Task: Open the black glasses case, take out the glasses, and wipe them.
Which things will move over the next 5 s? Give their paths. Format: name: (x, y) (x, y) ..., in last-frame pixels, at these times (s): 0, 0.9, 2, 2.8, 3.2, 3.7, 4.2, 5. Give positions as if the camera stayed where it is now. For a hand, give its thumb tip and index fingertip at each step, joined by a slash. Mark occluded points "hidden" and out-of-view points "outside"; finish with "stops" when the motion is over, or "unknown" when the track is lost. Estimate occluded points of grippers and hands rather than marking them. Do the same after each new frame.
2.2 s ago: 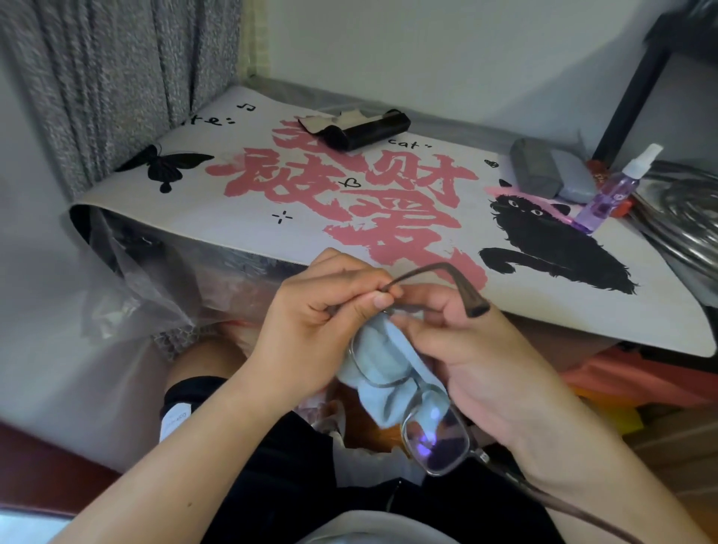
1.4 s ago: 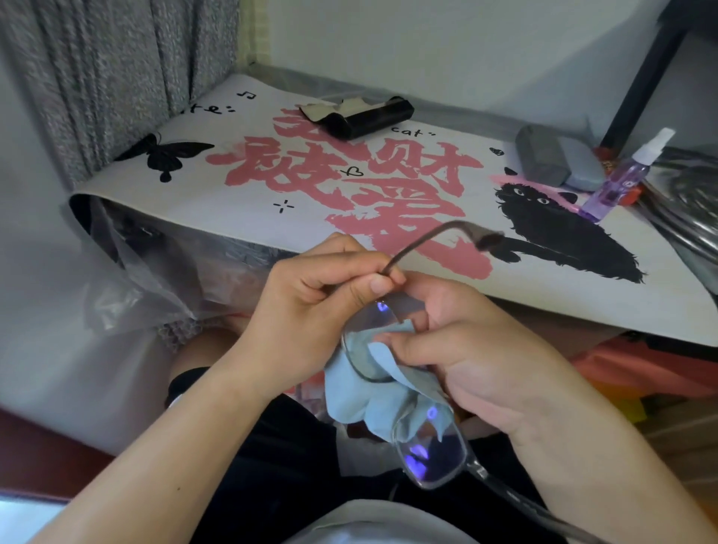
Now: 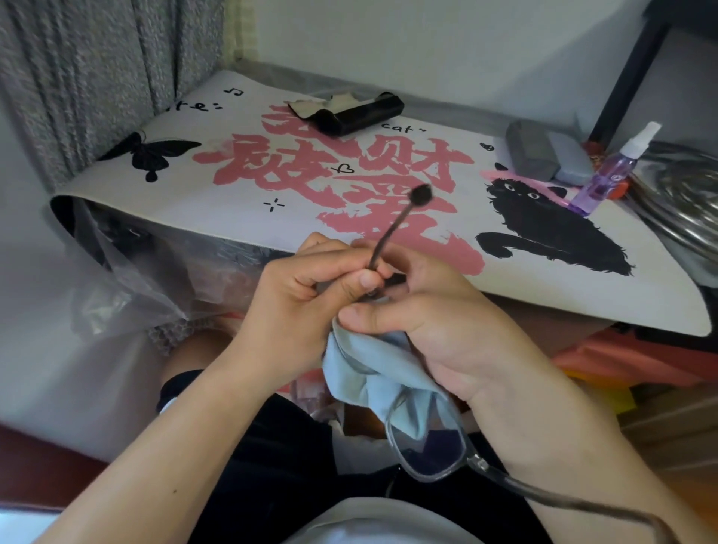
thin-framed glasses: (402, 395) (384, 301) (345, 284) (300, 201) (407, 98) (421, 120) (415, 134) (449, 114)
light blue cleaning cloth: (379, 372) (453, 234) (394, 347) (506, 211) (474, 135) (483, 133) (497, 170) (468, 63)
left hand: (380, 274)/(393, 265) (313, 226)/(323, 227) (277, 202)/(290, 209) (214, 153)/(213, 149) (346, 71)/(352, 61) (372, 85)/(383, 86) (335, 146)/(377, 150) (453, 46)/(450, 42)
right hand: (339, 325)/(341, 260) (473, 183)/(475, 201) (400, 368)/(351, 332) (496, 203)/(467, 199) (456, 101)/(457, 93) (470, 105)/(471, 124) (472, 165)/(451, 161) (462, 51)/(461, 9)

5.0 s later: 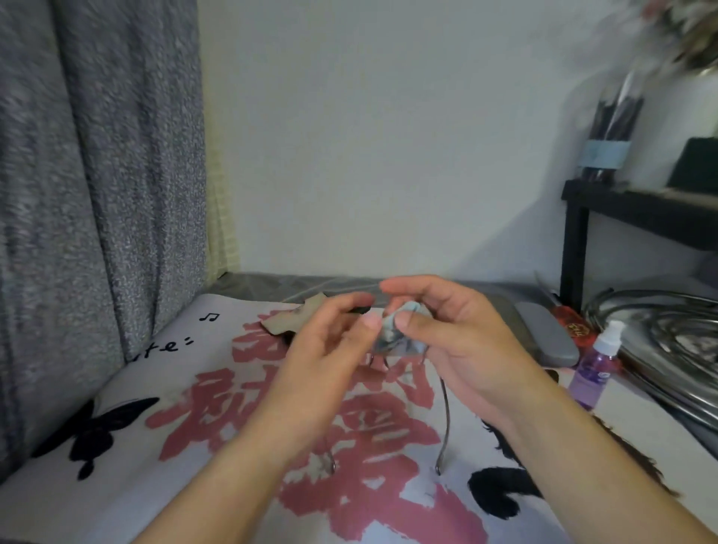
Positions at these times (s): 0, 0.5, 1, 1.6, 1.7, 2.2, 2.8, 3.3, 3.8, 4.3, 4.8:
light blue cleaning cloth: (402, 330) (401, 352) (458, 362) (404, 396) (426, 421) (408, 427) (445, 372) (436, 357) (443, 375) (419, 374) (430, 368)
left hand: (383, 319)/(383, 305) (375, 326)/(382, 329) (387, 386)/(428, 368) (455, 353)/(439, 376) (444, 358)/(435, 373) (425, 272)/(432, 306) (376, 358)/(398, 324) (384, 321)/(385, 308) (382, 315)/(385, 320) (374, 321)/(409, 336) (377, 324)/(370, 324)
right hand: (393, 320)/(382, 293) (415, 332)/(408, 307) (495, 306)/(529, 311) (517, 301)/(512, 299) (515, 302)/(512, 304) (432, 374)/(420, 370) (492, 333)/(487, 321) (493, 334)/(489, 320) (509, 326)/(485, 340) (474, 336)/(444, 347) (486, 329)/(482, 346)

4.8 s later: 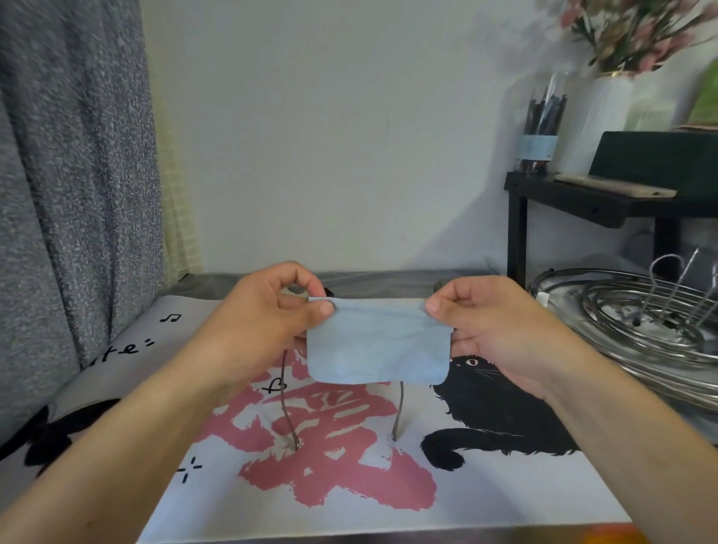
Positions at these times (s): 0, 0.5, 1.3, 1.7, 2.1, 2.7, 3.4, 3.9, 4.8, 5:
light blue cleaning cloth: (378, 341) (382, 347) (416, 374) (383, 322) (385, 330) (389, 347) (382, 345) (377, 321) (308, 284) (290, 290)
left hand: (329, 305)/(322, 304) (329, 327)/(334, 315) (373, 374)/(368, 374) (331, 276)/(333, 298) (332, 266)/(330, 303) (343, 303)/(363, 315) (335, 325)/(343, 324) (316, 325)/(332, 300) (254, 280)/(270, 285) (255, 298)/(262, 298)
right hand: (427, 303)/(424, 318) (423, 301)/(425, 321) (431, 300)/(438, 317) (434, 290)/(438, 291) (441, 296)/(449, 305) (436, 308)/(432, 312) (436, 327)/(431, 332) (436, 342)/(419, 301) (351, 266)/(341, 272) (325, 273)/(316, 272)

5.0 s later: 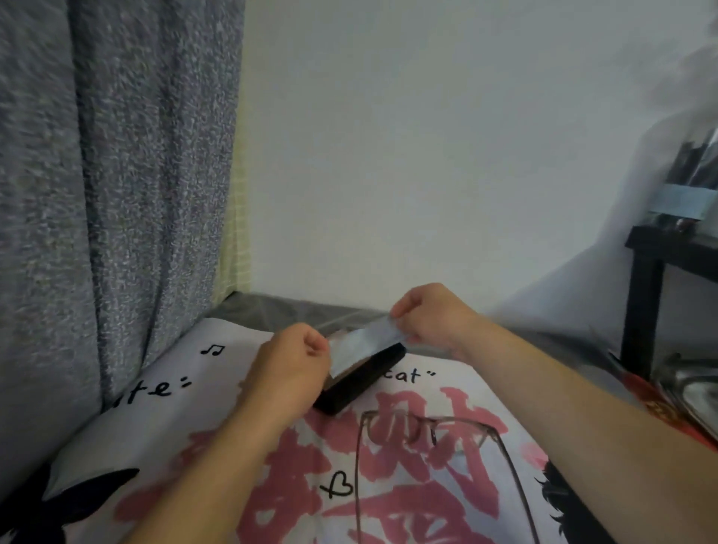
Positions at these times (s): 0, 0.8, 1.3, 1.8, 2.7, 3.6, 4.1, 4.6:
thin-framed glasses: (426, 430) (426, 430) (426, 430) (426, 430) (426, 430) (431, 436) (447, 449) (438, 453)
light blue cleaning cloth: (363, 344) (356, 369) hidden hidden hidden hidden hidden hidden
left hand: (321, 350)/(330, 352) (342, 363)/(324, 375) (338, 358)/(331, 366) (193, 472)/(207, 466) (666, 496)/(690, 508) (351, 468)/(383, 444) (393, 426)/(405, 430) (379, 428)/(402, 419)
right hand: (404, 326)/(396, 324) (385, 337)/(384, 342) (404, 356)/(414, 382) (412, 439)/(402, 470) outside (556, 476)/(495, 432) (532, 449)/(506, 440) (478, 440)/(470, 459)

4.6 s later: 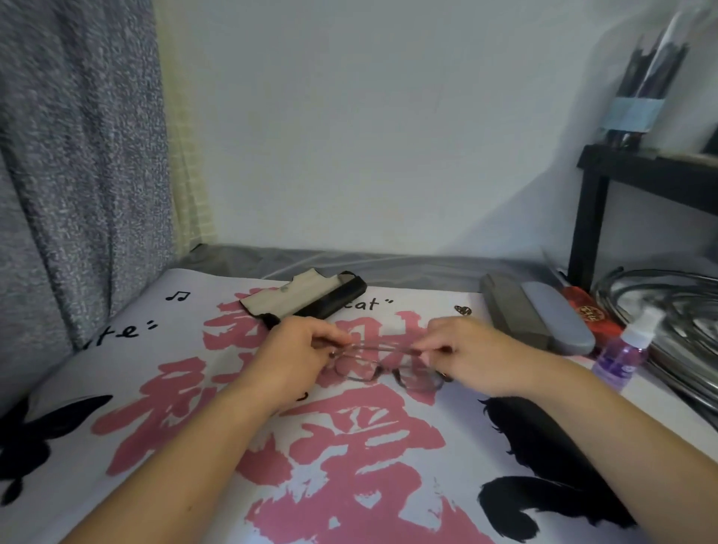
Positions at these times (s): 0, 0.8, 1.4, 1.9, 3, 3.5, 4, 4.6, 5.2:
thin-framed glasses: (387, 363) (407, 258) (325, 367) (316, 377) hidden hidden hidden hidden hidden
black glasses case: (311, 298) (333, 309) (325, 384) (319, 383) (307, 373) (390, 329) (454, 302) (468, 293) (478, 313)
left hand: (334, 348)/(354, 339) (281, 308)/(292, 283) (320, 307)/(325, 308) (314, 287)/(322, 303) (291, 282)/(305, 309) (330, 319)/(342, 306) (346, 350)/(364, 342) (349, 351)/(367, 347) (348, 340)/(358, 344)
right hand: (421, 349)/(414, 366) (444, 279)/(438, 267) (361, 335)/(341, 339) (358, 352)/(317, 351) (300, 373)/(288, 365) (367, 385)/(367, 324) (453, 334)/(453, 307) (455, 325)/(462, 324) (593, 363)/(626, 339)

